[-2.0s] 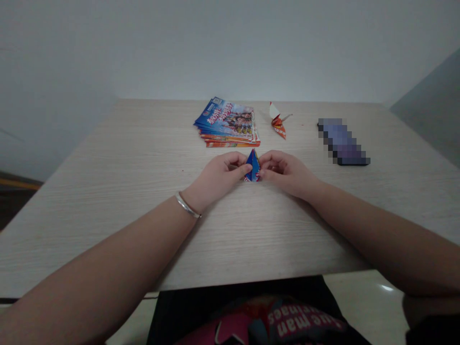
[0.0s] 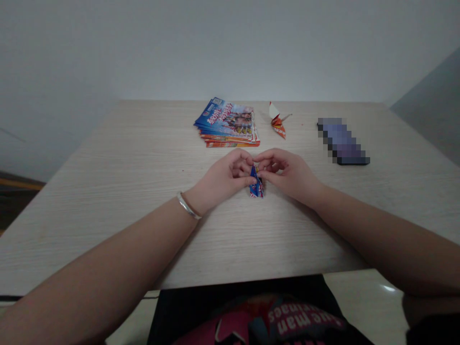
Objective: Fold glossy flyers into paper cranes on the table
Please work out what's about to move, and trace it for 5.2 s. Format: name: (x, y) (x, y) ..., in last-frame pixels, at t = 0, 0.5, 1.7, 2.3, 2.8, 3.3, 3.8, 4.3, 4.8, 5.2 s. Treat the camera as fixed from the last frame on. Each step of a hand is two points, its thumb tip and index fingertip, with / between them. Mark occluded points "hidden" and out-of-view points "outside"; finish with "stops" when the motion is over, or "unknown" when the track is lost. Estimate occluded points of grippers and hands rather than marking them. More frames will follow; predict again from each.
left hand: (256, 183)/(252, 167) (256, 182)/(250, 168) (259, 178)/(254, 175) (261, 180)/(256, 177) (259, 178)/(255, 179) (257, 176)/(254, 179) (257, 175)/(253, 178) (256, 174)/(254, 180) (256, 170)/(250, 166) (254, 173)/(250, 174)
right hand: (258, 174)/(251, 164) (259, 174)/(255, 172) (262, 174)/(261, 175) (261, 175)/(261, 178) (261, 176)/(261, 180) (263, 176)/(262, 176) (258, 177)/(260, 178) (256, 176)/(260, 178) (251, 181)/(257, 175) (254, 175)/(258, 173)

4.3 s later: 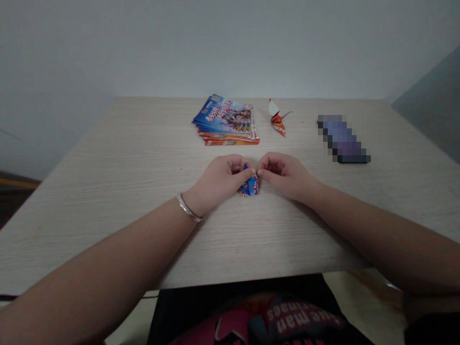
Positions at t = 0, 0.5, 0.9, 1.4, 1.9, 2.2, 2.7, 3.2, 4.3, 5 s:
blue paper crane: (249, 181) (250, 178) (255, 179) (261, 179) (253, 172) (254, 170) (255, 169) (256, 170) (253, 163) (256, 163)
left hand: (257, 172)/(255, 179) (257, 169)/(251, 164) (255, 172)/(250, 172) (257, 174)/(255, 164) (251, 168)/(251, 162) (252, 168)/(249, 164) (257, 165)/(251, 167) (257, 165)/(251, 167) (251, 165)/(247, 164) (251, 163)/(247, 166)
right hand: (257, 175)/(261, 176) (252, 179)/(258, 173) (255, 173)/(259, 171) (257, 166)/(262, 171) (255, 166)/(255, 167) (256, 168)/(258, 168) (258, 168)/(259, 172) (259, 169)/(259, 171) (262, 169)/(263, 169) (263, 159)/(270, 162)

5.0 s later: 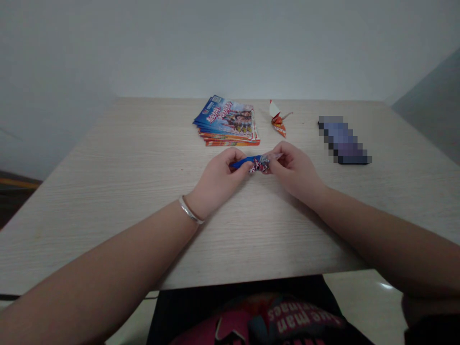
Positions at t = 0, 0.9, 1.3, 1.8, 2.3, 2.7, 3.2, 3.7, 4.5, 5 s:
left hand: (252, 165)/(247, 168) (247, 164)/(244, 165) (249, 163)/(249, 169) (254, 167)/(252, 173) (252, 172)/(248, 179) (250, 169)/(244, 176) (252, 169)/(246, 175) stops
right hand: (263, 160)/(270, 163) (261, 155)/(271, 161) (261, 156)/(262, 160) (260, 158)/(265, 162) (264, 154)/(268, 160) (263, 157)/(263, 160) (257, 163)/(259, 168) (257, 166)/(257, 169) (265, 164)/(264, 162) (270, 165)/(266, 164)

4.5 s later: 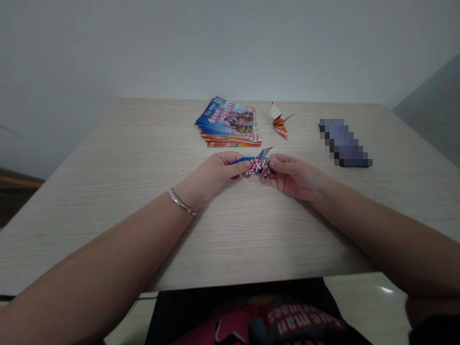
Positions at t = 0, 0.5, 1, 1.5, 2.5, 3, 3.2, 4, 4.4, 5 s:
blue paper crane: (259, 166) (259, 165) (260, 164) (256, 163) (260, 161) (262, 161) (262, 160) (260, 158) (261, 161) (259, 146)
right hand: (264, 165)/(263, 163) (269, 165)/(265, 164) (266, 164)/(266, 162) (263, 162)/(262, 161) (269, 154)/(266, 156) (269, 153)/(268, 154) (270, 153)/(270, 153) (276, 150)/(270, 154) (275, 151)/(270, 156) (282, 148)/(284, 138)

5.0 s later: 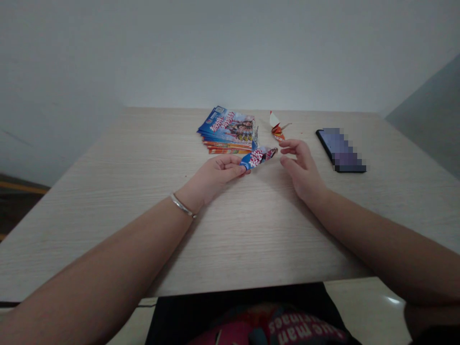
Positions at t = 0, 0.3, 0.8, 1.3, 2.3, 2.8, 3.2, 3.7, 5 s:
blue paper crane: (257, 156) (264, 164) (298, 141) (295, 137) (298, 132) stops
blue and orange glossy flyer: (230, 126) (230, 126) (230, 126) (230, 126) (229, 125) (230, 123) (235, 134) (256, 158) (252, 184)
left hand: (251, 170)/(248, 172) (251, 167)/(250, 169) (244, 158)/(241, 160) (243, 158)/(241, 161) (222, 154)/(224, 155) (220, 152)/(222, 149) (230, 156)/(230, 139) (237, 160)/(239, 160) (238, 181)/(245, 173)
right hand: (278, 156)/(280, 147) (268, 160)/(273, 163) (303, 138)/(306, 140) (298, 138)/(303, 132) (236, 139)/(236, 137) (244, 136)/(241, 139) (257, 144)/(254, 145) unknown

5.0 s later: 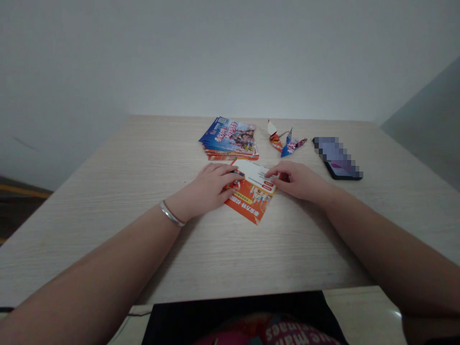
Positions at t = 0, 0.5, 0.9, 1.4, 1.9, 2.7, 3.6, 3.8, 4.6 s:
blue and orange glossy flyer: (250, 191) (251, 190) (250, 188) (250, 181) (249, 181) (253, 178) (249, 169) (255, 173) (254, 182)
left hand: (236, 188)/(243, 180) (238, 202)/(243, 180) (240, 198)/(247, 186) (245, 193)/(243, 193) (242, 181)/(239, 174) (236, 188)/(233, 177) (235, 166)/(234, 156) (240, 171)/(234, 155) (246, 179)/(247, 166)
right hand: (271, 181)/(266, 178) (272, 192)/(263, 182) (270, 192)/(260, 193) (269, 187)/(271, 191) (265, 181)/(272, 187) (270, 177)/(271, 183) (265, 172)/(268, 167) (264, 169)/(267, 157) (256, 173)/(258, 175)

